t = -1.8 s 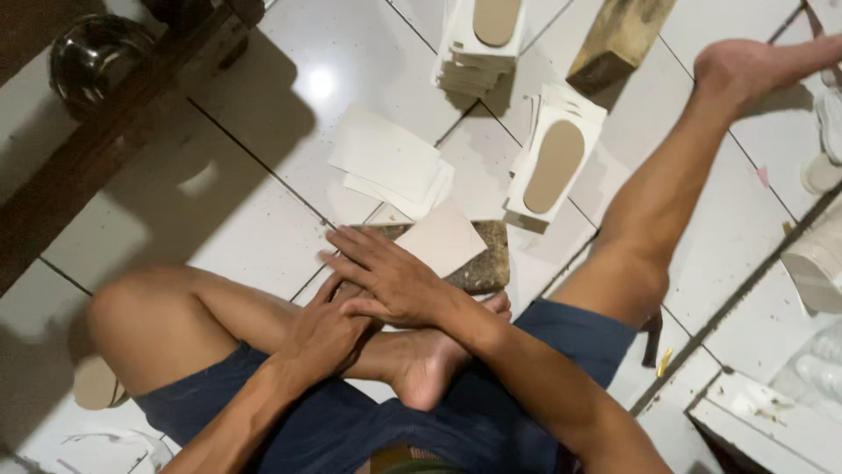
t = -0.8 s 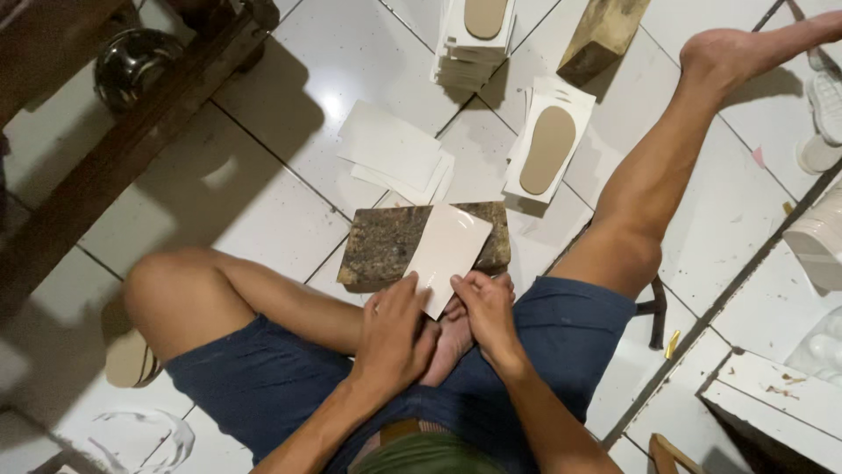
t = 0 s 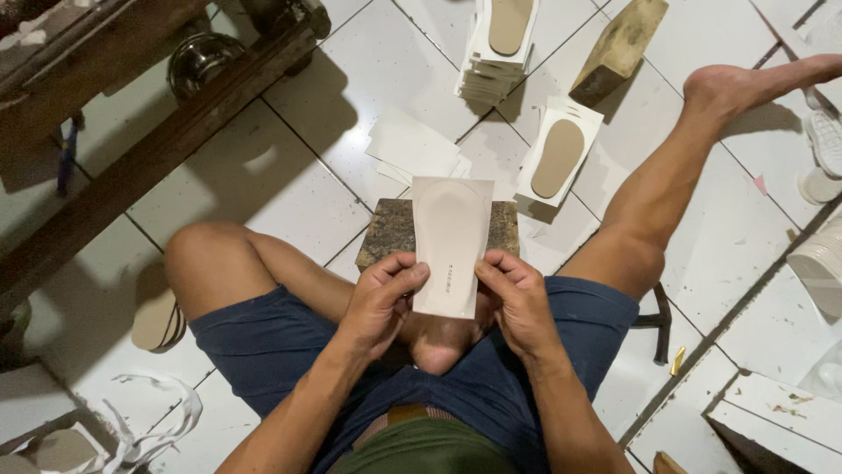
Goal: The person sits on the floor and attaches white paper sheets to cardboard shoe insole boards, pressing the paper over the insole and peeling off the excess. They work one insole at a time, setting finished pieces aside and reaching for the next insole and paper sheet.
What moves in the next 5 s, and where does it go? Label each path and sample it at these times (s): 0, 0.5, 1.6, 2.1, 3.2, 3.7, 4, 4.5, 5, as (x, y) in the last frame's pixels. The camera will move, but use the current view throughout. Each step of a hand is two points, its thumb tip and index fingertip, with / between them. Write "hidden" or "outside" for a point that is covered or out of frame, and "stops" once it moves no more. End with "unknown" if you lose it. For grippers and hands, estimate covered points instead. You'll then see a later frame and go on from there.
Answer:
paper sheet with attached insole: (450, 245) (474, 239) (563, 153) stops
white paper sheet: (413, 145) (413, 145) (413, 145) (398, 140) (414, 223) (398, 227) (413, 227) (423, 225) (423, 225)
tan cardboard insole: (153, 307) (153, 307) hidden (143, 291) (415, 297) (414, 300) (413, 302) (372, 263) (390, 269)
left hand: (423, 271)/(430, 266) (430, 274)/(447, 268) (159, 268)/(148, 256) (164, 283)/(108, 274) (420, 292)/(405, 241) (417, 294)/(405, 241) (415, 293)/(405, 244) (371, 246)/(370, 223) (359, 240)/(362, 237)
right hand: (483, 263)/(472, 261) (500, 262)/(499, 253) (553, 185)/(585, 164) (414, 177)/(414, 149) (448, 248)/(448, 231) (444, 226)/(445, 229) (452, 214)/(459, 216) (514, 240)/(512, 237) (406, 296)/(401, 289)

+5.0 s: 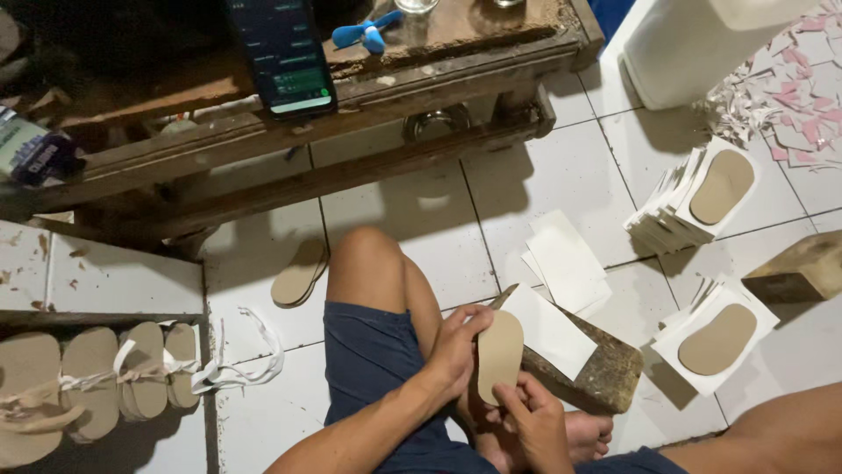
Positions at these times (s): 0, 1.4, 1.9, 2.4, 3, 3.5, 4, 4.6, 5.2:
white paper sheet: (550, 330) (545, 338) (546, 361) (541, 409) (546, 397) (551, 407) (537, 402) (554, 336) (548, 336)
tan cardboard insole: (499, 355) (548, 338) (557, 366) hidden hidden hidden (558, 372) (561, 341) (566, 382)
left hand: (486, 315)/(488, 312) (518, 328)/(496, 332) (536, 383)/(568, 364) (535, 364)/(537, 366) (533, 422)/(539, 365) (540, 432)/(554, 379) (535, 400)/(546, 366) (524, 327)/(534, 316) (547, 397)/(552, 365)
right hand: (500, 388)/(496, 377) (570, 378)/(583, 359) (620, 385)/(618, 371) (590, 400)/(578, 392) (577, 396)/(584, 383) (586, 404)/(598, 397) (573, 417)/(579, 405) (582, 362)/(608, 336) (596, 405)/(603, 380)

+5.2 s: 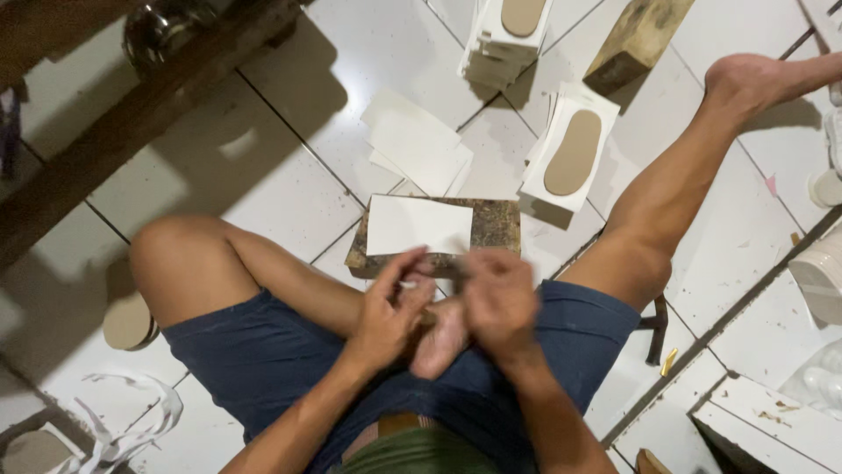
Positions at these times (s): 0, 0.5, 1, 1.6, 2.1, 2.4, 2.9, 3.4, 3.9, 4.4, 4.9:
white paper sheet: (417, 226) (417, 226) (417, 226) (419, 226) (438, 248) (432, 282) (429, 302) (433, 290) (438, 300) (422, 321) (427, 265)
tan cardboard insole: (441, 266) (423, 233) (421, 229) (419, 226) (436, 244) hidden hidden hidden hidden hidden hidden
left hand: (430, 288)/(427, 254) (386, 239)/(385, 249) (386, 235)/(383, 247) (387, 237)/(366, 249) (418, 272)/(430, 243) (410, 260)/(413, 257) (400, 273)/(408, 266) (428, 309)/(422, 259) (427, 324)/(425, 270) (393, 280)/(400, 280) (371, 264)/(363, 234)
right hand: (473, 274)/(468, 249) (461, 247)/(467, 228) (454, 253)/(465, 222) (454, 249)/(456, 225) (484, 241)/(480, 223) (461, 261)/(458, 256) (461, 275)/(452, 278) (459, 274)/(463, 268) (466, 283)/(469, 278) (443, 295)/(440, 286) (466, 254)/(470, 240)

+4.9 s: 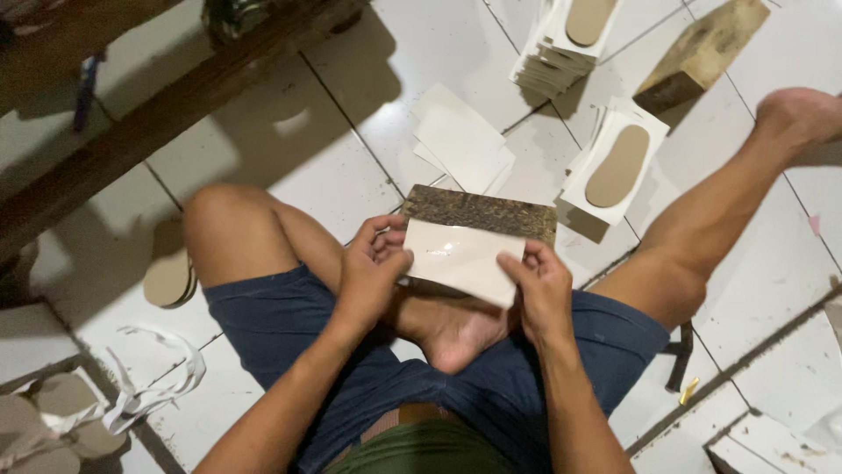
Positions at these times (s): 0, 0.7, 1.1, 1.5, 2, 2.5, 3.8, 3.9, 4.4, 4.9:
white paper sheet: (462, 261) (489, 232) (482, 236) (475, 259) (470, 287) (462, 282) (457, 295) (457, 294) (458, 303) (477, 265)
tan cardboard insole: hidden hidden hidden (475, 260) (470, 288) hidden hidden hidden hidden (480, 264)
left hand: (408, 254)/(403, 223) (422, 298)/(433, 277) (436, 278)/(453, 242) (456, 296)/(457, 272) (456, 299)/(461, 276) (424, 263)/(426, 237) (436, 267)/(447, 269) (433, 268)/(445, 270) (440, 274)/(448, 262) (469, 351)/(483, 334)
right hand: (502, 255)/(506, 242) (398, 267)/(396, 212) (549, 192)/(539, 158) (509, 271)/(500, 268) (513, 282)/(507, 282) (493, 285)/(487, 278) (493, 274)/(478, 275) (492, 273)/(478, 274) (491, 287)/(485, 289) (523, 278)/(504, 283)

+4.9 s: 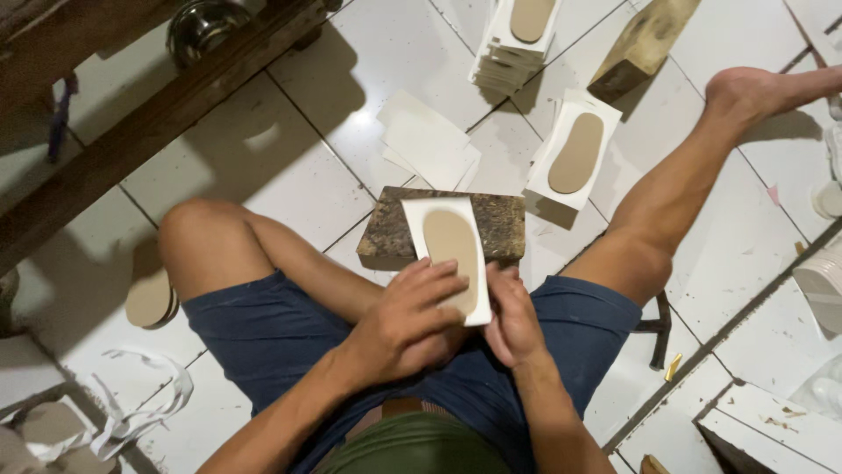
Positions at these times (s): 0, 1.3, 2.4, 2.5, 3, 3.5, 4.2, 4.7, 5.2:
white paper sheet: (449, 258) (494, 238) (578, 155) stops
tan cardboard insole: (451, 257) (494, 238) (578, 157) stops
white paper sheet: (428, 140) (428, 140) (428, 140) (415, 128) (418, 126) (462, 172) (441, 219) stops
tan cardboard insole: (149, 283) (149, 283) (149, 283) (145, 273) (134, 259) (134, 253) (418, 285) (417, 291) (387, 281)
left hand: (442, 337)/(452, 318) (412, 281)/(410, 246) (108, 279)/(92, 268) (131, 267)/(109, 257) (150, 256)/(124, 247) (140, 263)/(97, 236) (417, 277)/(422, 237) (417, 283)/(421, 248) (390, 248)/(392, 236)
right hand: (493, 265)/(475, 272) (526, 250)/(523, 250) (422, 173)/(435, 155) (422, 171)/(432, 155) (424, 152)/(427, 146) (476, 165)/(478, 156) (495, 221)/(497, 208) (466, 248)/(475, 221) (443, 273)/(449, 236)

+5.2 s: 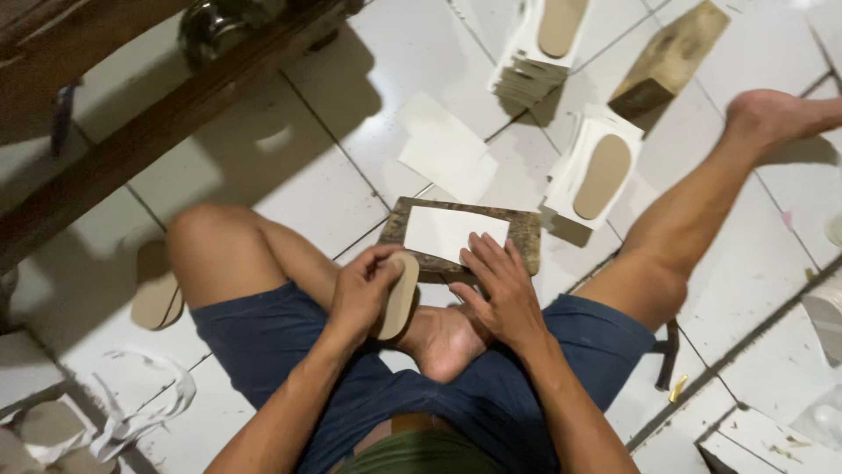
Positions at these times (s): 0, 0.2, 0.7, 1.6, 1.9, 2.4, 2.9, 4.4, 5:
white paper sheet: (451, 236) (462, 232) (462, 232) (433, 294) (446, 321) (443, 306) (450, 320) (426, 238) (446, 239)
tan cardboard insole: (396, 295) (444, 262) (457, 243) hidden hidden hidden hidden (467, 228) hidden
left hand: (402, 263)/(404, 249) (409, 241)/(404, 240) (422, 233)/(413, 242) (406, 271)/(410, 268) (415, 296)/(418, 295) (436, 324)/(432, 284) (433, 331)/(432, 295) (419, 297)/(431, 259) (404, 296)/(429, 257)
right hand: (455, 291)/(464, 253) (465, 277)/(471, 258) (491, 258)/(499, 246) (455, 316)/(449, 308) (467, 292)/(460, 290) (459, 297)/(470, 294) (471, 304)/(468, 297) (438, 266)/(441, 247) (449, 235)/(453, 187)

